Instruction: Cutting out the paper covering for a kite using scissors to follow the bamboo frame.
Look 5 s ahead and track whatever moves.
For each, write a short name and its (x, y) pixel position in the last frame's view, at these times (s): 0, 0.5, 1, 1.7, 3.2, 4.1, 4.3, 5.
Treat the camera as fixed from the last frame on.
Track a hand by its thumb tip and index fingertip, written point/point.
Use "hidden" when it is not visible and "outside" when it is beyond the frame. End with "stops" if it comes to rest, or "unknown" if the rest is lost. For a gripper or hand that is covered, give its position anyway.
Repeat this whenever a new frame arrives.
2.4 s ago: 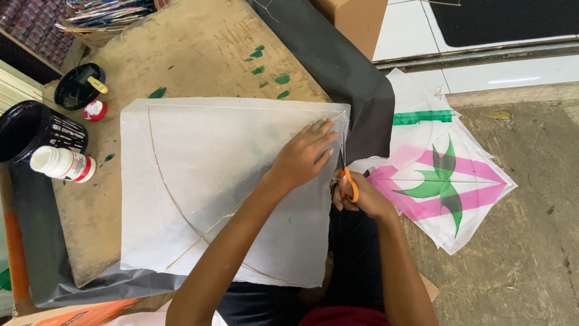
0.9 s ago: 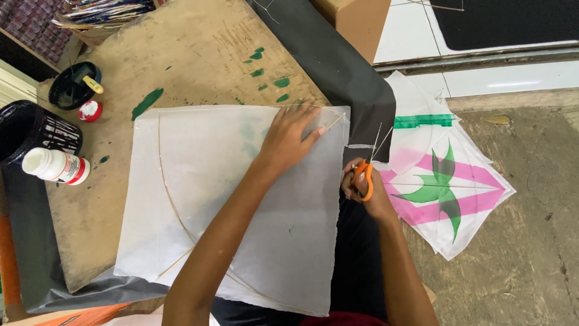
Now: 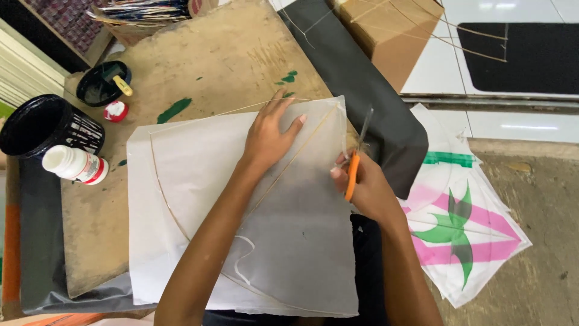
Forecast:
orange-handled scissors: (356, 159) (331, 118) (344, 99) (303, 96) (330, 83) (332, 77) (336, 75) (324, 72)
white paper kite with bamboo frame: (242, 210) (230, 206) (226, 203) (231, 204) (229, 196) (227, 184) (226, 183) (216, 174)
left hand: (304, 119)/(295, 97) (267, 114)/(256, 100) (265, 113)/(246, 104) (261, 107)/(247, 100) (301, 140)/(300, 112) (306, 158)/(298, 125) (303, 139)/(294, 112) (293, 123)/(286, 94)
right hand: (331, 168)/(337, 164) (310, 131)/(317, 134) (315, 109)/(339, 100) (284, 109)/(287, 103) (308, 87)/(312, 88) (314, 76)/(311, 88) (318, 76)/(313, 88) (305, 79)/(310, 89)

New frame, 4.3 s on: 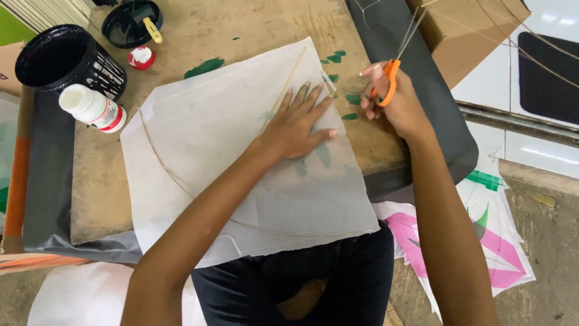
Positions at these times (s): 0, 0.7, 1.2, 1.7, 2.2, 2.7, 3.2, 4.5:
orange-handled scissors: (394, 67) (381, 60) (380, 48) (378, 52) (378, 53) (378, 53) (378, 53) (376, 60)
white paper kite with bamboo frame: (246, 160) (237, 150) (237, 149) (239, 149) (239, 147) (239, 148) (239, 149) (235, 153)
left hand: (337, 130)/(332, 98) (331, 110)/(328, 76) (334, 119)/(328, 87) (335, 118)/(328, 85) (335, 119)/(329, 85) (335, 118)/(329, 86) (332, 113)/(328, 83) (316, 110)/(316, 81)
right hand: (376, 64)/(362, 75) (358, 64)/(357, 77) (361, 45)/(352, 60) (356, 53)/(350, 65) (356, 54)/(351, 64) (357, 54)/(351, 64) (356, 54)/(351, 64) (350, 67)/(350, 70)

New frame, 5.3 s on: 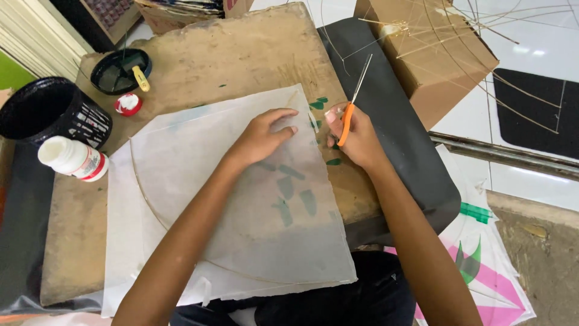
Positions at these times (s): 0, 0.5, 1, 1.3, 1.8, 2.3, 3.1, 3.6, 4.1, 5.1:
orange-handled scissors: (350, 108) (346, 100) (348, 99) (352, 99) (352, 101) (343, 105) (320, 126) (308, 118) (310, 115) (308, 113)
white paper kite with bamboo frame: (226, 201) (224, 197) (225, 192) (225, 196) (225, 196) (221, 185) (217, 170) (214, 175) (215, 151) (215, 167)
small white paper strip: (314, 122) (316, 122) (307, 114) (311, 120) (319, 116) (318, 97) (321, 95) (316, 92) (316, 89) (313, 88)
left hand: (294, 129)/(298, 111) (309, 115)/(317, 111) (308, 117)/(310, 115) (309, 111)/(307, 108) (307, 115)/(307, 112) (308, 103)/(307, 100) (311, 97)/(315, 97) (306, 95)/(308, 97) (310, 92)/(309, 96) (305, 94)/(307, 92)
right hand: (326, 112)/(327, 113) (324, 101)/(326, 117) (327, 102)/(327, 113) (329, 103)/(330, 113) (330, 103)/(329, 114) (323, 118)/(331, 127) (318, 138)/(335, 149) (296, 128)/(319, 141) (289, 126)/(325, 136) (293, 124)/(316, 138)

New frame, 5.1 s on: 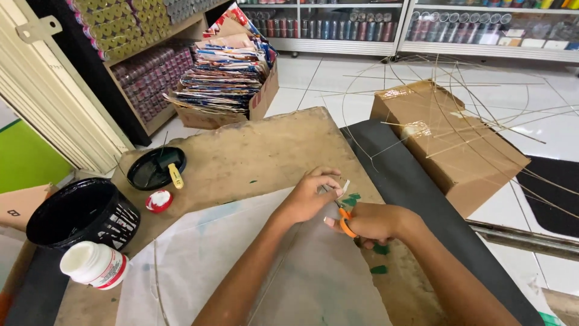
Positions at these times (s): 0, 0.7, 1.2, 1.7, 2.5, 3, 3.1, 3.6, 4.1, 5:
orange-handled scissors: (343, 214) (343, 213) (344, 213) (342, 211) (342, 211) (334, 209) (334, 209) (338, 209) (336, 207) (335, 204)
small white paper strip: (345, 187) (345, 185) (345, 183) (343, 181) (336, 176) (341, 174) stops
left hand: (339, 195)/(341, 192) (339, 192)/(340, 190) (338, 191)/(341, 188) (337, 189)/(338, 186) (335, 184)/(336, 181) (335, 180)/(338, 183) (334, 180)/(335, 184) (335, 178)/(335, 184) (335, 176)/(337, 183) (334, 176)/(336, 179)
right hand: (328, 226)/(353, 241) (326, 222)/(348, 239) (328, 220)/(349, 237) (323, 218)/(349, 236) (327, 220)/(350, 236) (313, 216)/(352, 225) (314, 216)/(353, 224) (318, 213)/(352, 219) stops

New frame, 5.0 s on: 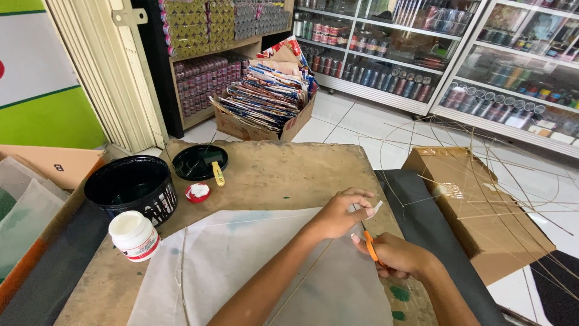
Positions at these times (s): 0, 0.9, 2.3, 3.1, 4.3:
orange-handled scissors: (367, 236) (366, 235) (365, 229) stops
right hand: (350, 237)/(378, 255) (348, 235)/(376, 255) (348, 230)/(367, 255) (349, 229)/(374, 250) (349, 225)/(376, 246)

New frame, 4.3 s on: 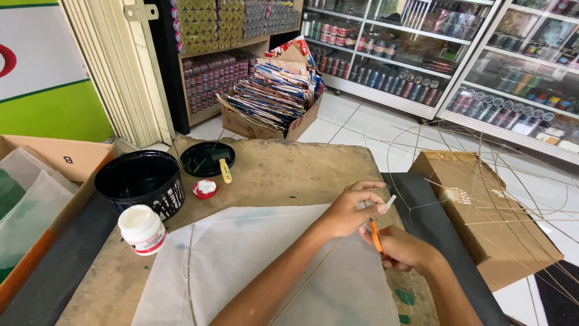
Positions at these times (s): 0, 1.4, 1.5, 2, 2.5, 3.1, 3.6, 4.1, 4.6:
orange-handled scissors: (373, 226) (403, 246) (401, 245) (391, 244) (388, 237) (409, 297) outside outside outside
white paper kite with bamboo frame: (264, 281) (264, 276) (263, 274) (267, 268) (272, 265) (260, 298) outside outside outside
left hand: (384, 208)/(383, 211) (345, 205)/(343, 210) (346, 206)/(342, 205) (362, 212)/(359, 207) (366, 209)/(364, 209) (375, 262)/(375, 260) outside outside outside
right hand: (357, 227)/(383, 248) (392, 230)/(389, 260) (391, 234)/(386, 268) (384, 237)/(386, 267) (377, 240)/(396, 260) (396, 302)/(407, 325) outside outside outside

